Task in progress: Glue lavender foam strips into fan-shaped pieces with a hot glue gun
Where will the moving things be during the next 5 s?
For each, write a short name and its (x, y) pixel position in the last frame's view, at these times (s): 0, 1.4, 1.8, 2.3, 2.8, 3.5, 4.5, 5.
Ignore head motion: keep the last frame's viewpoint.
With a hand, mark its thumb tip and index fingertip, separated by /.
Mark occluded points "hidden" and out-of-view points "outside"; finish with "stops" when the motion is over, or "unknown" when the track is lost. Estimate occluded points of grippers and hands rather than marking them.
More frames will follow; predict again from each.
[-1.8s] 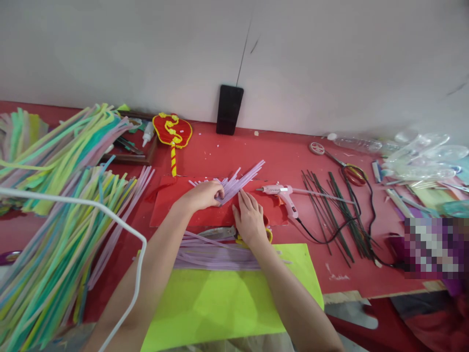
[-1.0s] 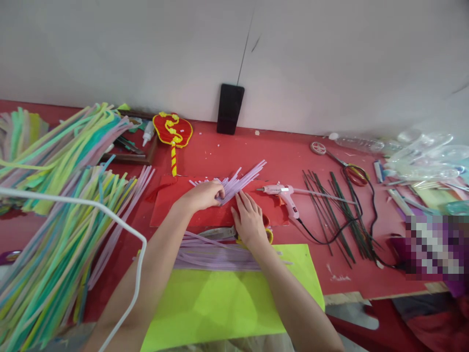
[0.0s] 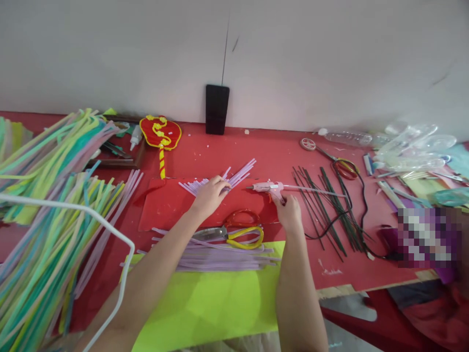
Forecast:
pink hot glue gun: (273, 189) (256, 183) (257, 183) (257, 183) (258, 182) (257, 183) (259, 181) (261, 180)
right hand: (273, 194)/(277, 198) (258, 195)/(265, 186) (259, 195)/(264, 186) (260, 196)/(264, 187) (260, 195)/(265, 188) (261, 195)/(264, 189) (261, 192)/(265, 188) (263, 192)/(268, 189)

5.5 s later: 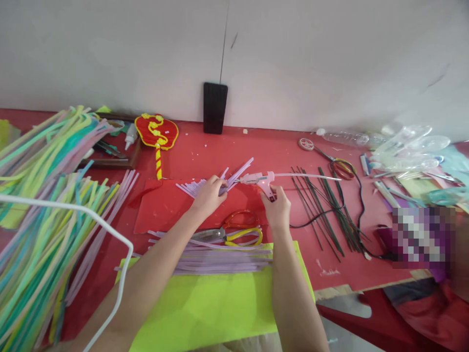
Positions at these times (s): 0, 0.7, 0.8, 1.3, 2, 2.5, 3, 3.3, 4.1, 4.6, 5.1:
pink hot glue gun: (262, 180) (266, 178) (267, 178) (267, 177) (270, 177) (271, 176) (273, 177) (269, 177) (238, 174) (244, 176) (244, 176)
fan-shaped piece of lavender strips: (215, 185) (214, 184) (215, 184) (215, 184) (212, 185) (211, 185) (218, 188) (211, 191) stops
left hand: (224, 192)/(227, 188) (224, 192)/(227, 187) (225, 193)/(228, 186) (225, 191)/(226, 187) (229, 186)/(227, 185) (231, 183)/(226, 183) (217, 182)/(218, 186) (195, 193)/(198, 195) (184, 196)/(188, 194) (205, 207)/(205, 199) (206, 209)/(209, 203)
right hand: (262, 192)/(268, 188) (266, 191)/(271, 186) (267, 191)/(272, 185) (268, 191)/(272, 186) (269, 192)/(275, 186) (271, 191)/(276, 185) (269, 191)/(277, 185) (264, 192)/(274, 185) (233, 191)/(246, 181) (237, 191)/(251, 182) (237, 192)/(251, 183)

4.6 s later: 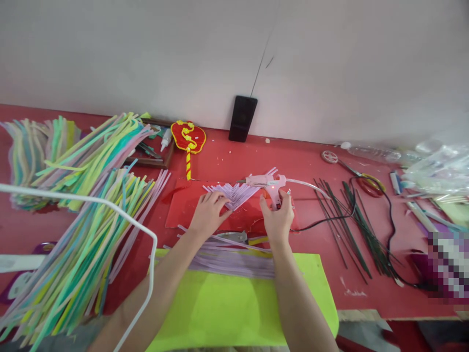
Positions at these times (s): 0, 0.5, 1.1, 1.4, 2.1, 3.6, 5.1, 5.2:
left hand: (229, 210)/(229, 202) (230, 212)/(233, 206) (222, 206)/(226, 202) (216, 203)/(223, 196) (223, 205)/(225, 188) (220, 202)/(224, 190) (215, 197)/(220, 185) (213, 196)/(217, 183)

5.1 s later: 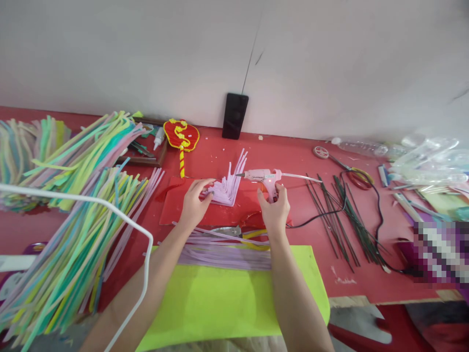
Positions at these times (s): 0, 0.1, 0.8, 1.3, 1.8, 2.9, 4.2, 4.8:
pink hot glue gun: (266, 178) (266, 178) (266, 178) (265, 178) (265, 178) (265, 178) (259, 186) (260, 186)
left hand: (209, 193)/(214, 181) (207, 192)/(211, 180) (205, 192)/(207, 180) (208, 193)/(211, 187) (210, 198)/(215, 195) (212, 201)/(216, 201) stops
right hand: (260, 191)/(272, 185) (260, 191)/(271, 185) (260, 191)/(272, 185) (259, 191)/(270, 186) (259, 191)/(270, 185) (259, 191)/(270, 186) (263, 200)/(267, 190) (264, 200)/(266, 192)

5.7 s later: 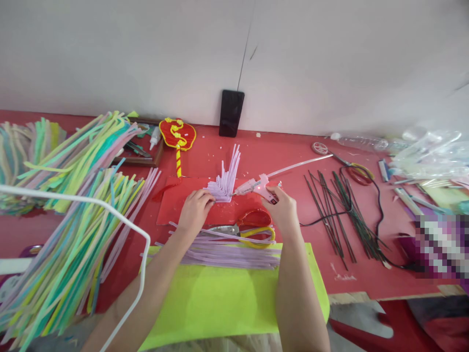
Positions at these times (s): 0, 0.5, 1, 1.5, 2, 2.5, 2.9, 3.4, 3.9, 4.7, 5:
pink hot glue gun: (256, 186) (255, 187) (254, 187) (257, 186) (252, 185) (244, 179) (210, 194) (220, 201) stops
left hand: (211, 202)/(215, 202) (211, 202)/(215, 202) (211, 202)/(215, 202) (211, 203)/(215, 202) (207, 196)/(211, 194) (227, 205)/(230, 196) (221, 201)/(225, 201) (225, 213)/(236, 222) (227, 213)/(237, 224) (227, 212)/(233, 226) (229, 213)/(228, 223)
right hand: (263, 199)/(264, 191) (263, 201)/(263, 192) (262, 202)/(262, 193) (258, 200)/(265, 192) (254, 199)/(260, 189) (247, 195)/(247, 183) (222, 213)/(219, 193) (279, 199)/(272, 197) (275, 201)/(275, 208) (278, 199)/(270, 199) (276, 198)/(275, 203)

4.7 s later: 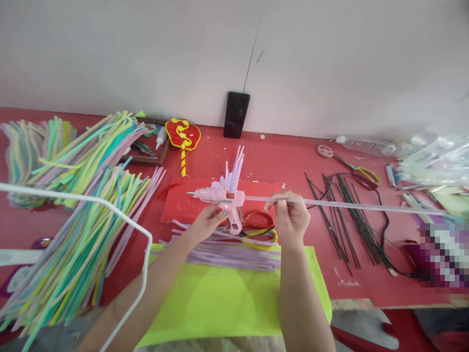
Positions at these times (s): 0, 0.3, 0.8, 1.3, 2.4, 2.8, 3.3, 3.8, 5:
pink hot glue gun: (225, 200) (226, 200) (227, 202) (226, 198) (225, 195) (226, 196) (266, 182) (260, 186) (247, 189)
left hand: (231, 212)/(236, 226) (232, 213)/(231, 223) (233, 213)/(233, 223) (230, 208)/(239, 214) (230, 204)/(232, 213) (233, 206)/(234, 213) (216, 200)/(219, 198) (214, 200)/(217, 199) (208, 200)/(212, 201)
right hand: (282, 200)/(274, 200) (280, 199)/(279, 204) (278, 195)/(279, 205) (275, 196)/(270, 198) (243, 202)/(238, 200) (233, 205)/(231, 202) (271, 195)/(269, 191) (263, 194)/(265, 197) (250, 197)/(254, 196)

